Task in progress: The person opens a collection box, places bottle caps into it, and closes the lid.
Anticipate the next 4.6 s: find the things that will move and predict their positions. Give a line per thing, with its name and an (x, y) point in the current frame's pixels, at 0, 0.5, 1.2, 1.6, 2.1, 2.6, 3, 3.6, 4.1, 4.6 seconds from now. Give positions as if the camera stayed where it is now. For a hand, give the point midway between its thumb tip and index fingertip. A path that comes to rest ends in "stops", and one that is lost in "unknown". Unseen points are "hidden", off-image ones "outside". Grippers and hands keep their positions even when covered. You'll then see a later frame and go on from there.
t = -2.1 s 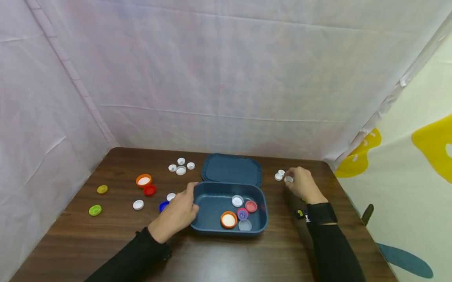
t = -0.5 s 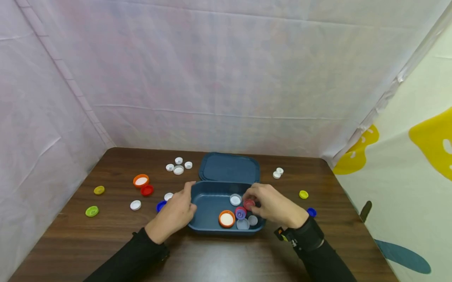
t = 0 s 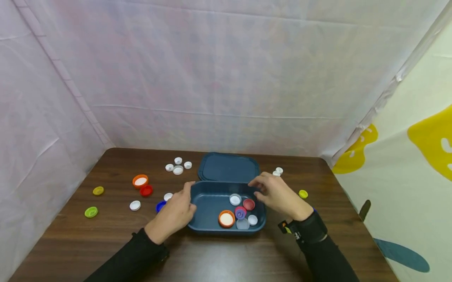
small white bottle cap: (279, 170) (279, 170) (280, 170) (282, 174) (283, 176) (258, 178) (240, 198) (228, 206) stops
right hand: (250, 190) (264, 177) (272, 172) (272, 176) (277, 175) (255, 179) (235, 201) (234, 202) (243, 186) (259, 174)

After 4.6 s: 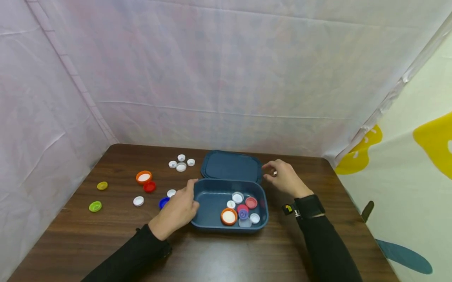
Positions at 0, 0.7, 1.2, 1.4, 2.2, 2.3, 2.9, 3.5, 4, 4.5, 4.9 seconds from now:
white bottle cap: (275, 173) (277, 177) (275, 177) (269, 175) (234, 201) (230, 204) stops
right hand: (261, 172) (270, 177) (269, 176) (263, 175) (230, 202) (229, 203) (234, 199) (255, 190) (287, 183) (292, 190) (292, 192)

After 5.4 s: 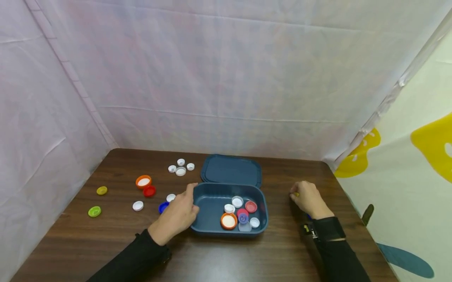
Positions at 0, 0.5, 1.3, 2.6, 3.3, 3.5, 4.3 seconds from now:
yellow bottle cap: (297, 194) (271, 193) (245, 227) stops
right hand: (288, 194) (263, 193) (238, 213) (288, 196) (304, 206) stops

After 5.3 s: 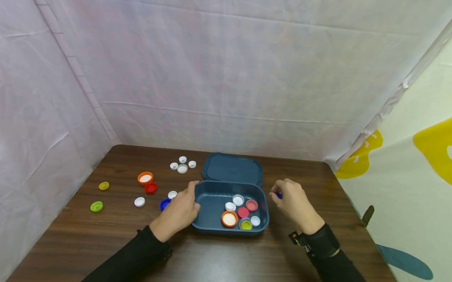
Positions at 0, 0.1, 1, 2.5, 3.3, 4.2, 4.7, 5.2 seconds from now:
small blue bottle cap: (279, 195) (273, 196) (248, 214) stops
large orange cap with white liner: (145, 179) (145, 179) (145, 179) (145, 179) (145, 179) (145, 179) (147, 176) (161, 172)
left hand: (196, 192) (196, 192) (196, 192) (196, 191) (195, 186) (153, 174) (147, 176) (162, 173)
right hand: (270, 195) (264, 195) (242, 202) (257, 195) stops

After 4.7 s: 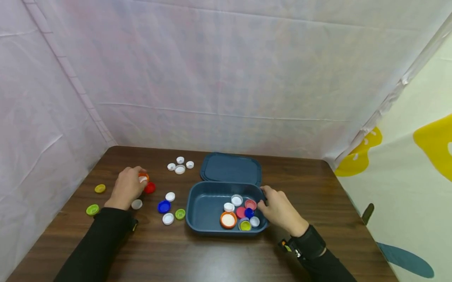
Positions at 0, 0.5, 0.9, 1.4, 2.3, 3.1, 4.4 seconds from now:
large orange cap with white liner: (143, 178) (157, 174) (183, 182) (203, 202) (205, 210) stops
left hand: (144, 177) (159, 174) (185, 182) (206, 203) (201, 195) (164, 180) (159, 186)

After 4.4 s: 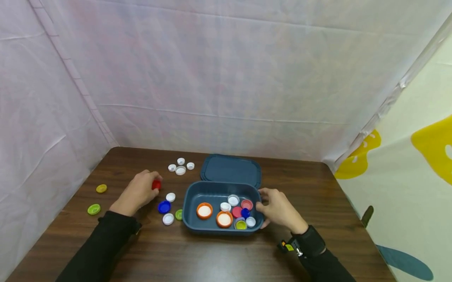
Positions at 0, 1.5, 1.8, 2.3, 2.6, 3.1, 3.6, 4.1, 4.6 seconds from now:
red bottle cap: (156, 185) (206, 224) stops
wide white bottle cap: (180, 171) (180, 171) (180, 171) (180, 171) (181, 170) (181, 173) (182, 174) (200, 182) (218, 201)
left hand: (159, 186) (206, 206) (197, 190) (184, 172) (184, 171) (182, 175) (185, 174) (204, 184) (221, 202)

